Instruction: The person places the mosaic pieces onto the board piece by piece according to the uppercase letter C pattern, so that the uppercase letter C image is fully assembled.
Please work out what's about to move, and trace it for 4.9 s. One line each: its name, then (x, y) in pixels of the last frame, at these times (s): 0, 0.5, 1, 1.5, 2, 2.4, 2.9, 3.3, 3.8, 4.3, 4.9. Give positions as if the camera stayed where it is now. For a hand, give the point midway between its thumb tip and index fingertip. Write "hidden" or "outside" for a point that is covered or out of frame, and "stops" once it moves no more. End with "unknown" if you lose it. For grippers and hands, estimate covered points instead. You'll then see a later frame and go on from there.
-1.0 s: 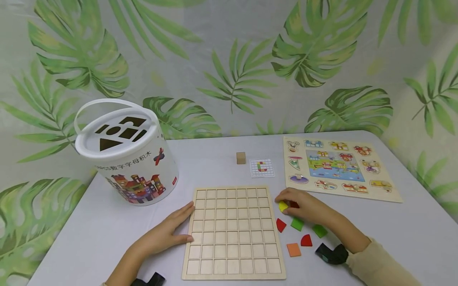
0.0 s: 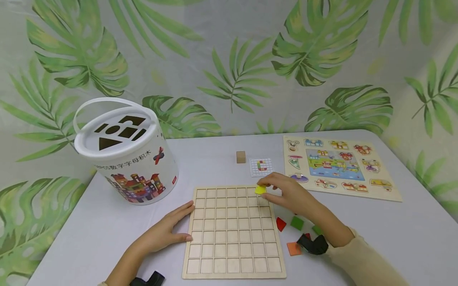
yellow quarter-circle tile: (260, 190) (223, 195) (221, 203) stops
red square tile: (296, 207) (296, 207) (296, 207) (296, 207) (296, 207) (296, 207) (296, 208) (280, 197) (238, 187) (232, 201) (231, 202)
right hand: (262, 191) (226, 196) (223, 202) (225, 201) (252, 190) (289, 201) (298, 209) (281, 198) (240, 189) (234, 200) (235, 201)

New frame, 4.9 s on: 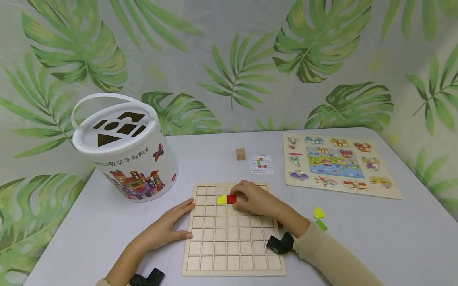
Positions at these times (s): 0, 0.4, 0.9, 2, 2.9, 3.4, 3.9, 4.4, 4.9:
yellow quarter-circle tile: (318, 213) (318, 213) (318, 213) (316, 212) (293, 196) (245, 193) (242, 198) stops
right hand: (235, 199) (258, 189) (306, 203) (316, 212) (293, 198) (248, 193) (244, 198) (244, 199) (268, 194)

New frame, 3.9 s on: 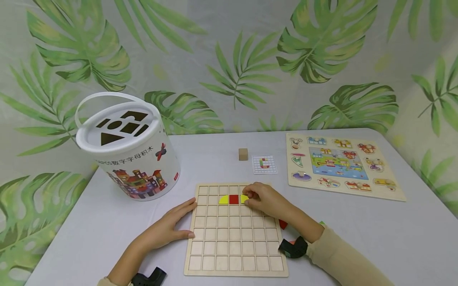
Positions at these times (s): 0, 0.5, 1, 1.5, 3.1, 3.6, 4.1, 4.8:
green square tile: (299, 222) (299, 222) (299, 222) (299, 222) (229, 192) (227, 209) (224, 209) (223, 209)
right hand: (247, 198) (246, 200) (270, 195) (297, 213) (234, 194) (230, 208) (228, 208) (231, 203)

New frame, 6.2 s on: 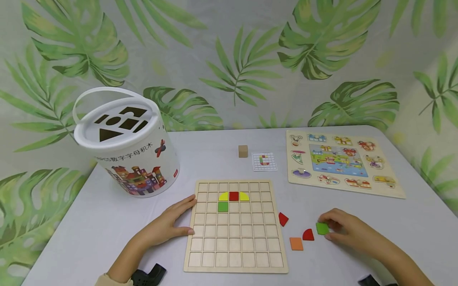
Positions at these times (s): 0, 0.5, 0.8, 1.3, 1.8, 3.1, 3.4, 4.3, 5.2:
green square tile: (322, 228) (307, 217) (282, 210) (236, 198) (224, 215) stops
red quarter-circle tile: (283, 218) (283, 218) (283, 218) (283, 218) (283, 218) (283, 218) (283, 218) (283, 215) (236, 228)
right hand: (322, 228) (307, 219) (284, 212) (239, 200) (227, 215) (246, 205) (271, 206) (285, 216) (240, 229)

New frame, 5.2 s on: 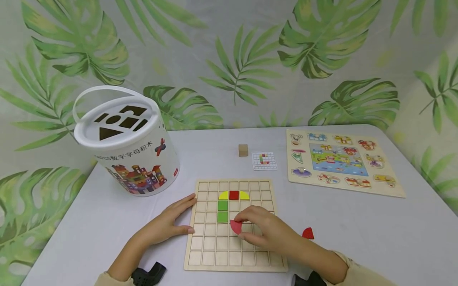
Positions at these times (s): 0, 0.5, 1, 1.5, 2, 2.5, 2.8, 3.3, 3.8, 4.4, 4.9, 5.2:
red quarter-circle tile: (236, 226) (225, 230) stops
orange square tile: (296, 241) (296, 241) (296, 241) (296, 241) (296, 241) (296, 241) (296, 242) (287, 231) (253, 231) (235, 229) stops
right hand: (240, 227) (228, 231) (225, 228) (228, 227) (260, 224) (291, 236) (296, 242) (286, 232) (254, 232) (237, 229) (237, 230) (243, 226)

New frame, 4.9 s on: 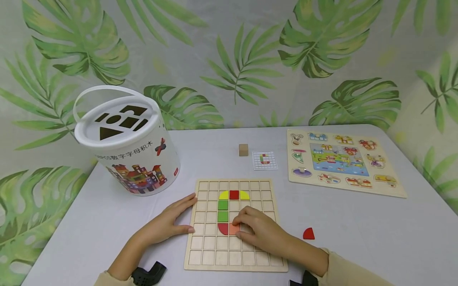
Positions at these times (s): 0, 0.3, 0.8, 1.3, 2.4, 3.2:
red quarter-circle tile: (308, 234) (308, 234) (308, 234) (305, 232) (295, 232) hidden
right hand: (237, 229) (243, 225) (292, 226) (304, 233) (295, 234) unknown

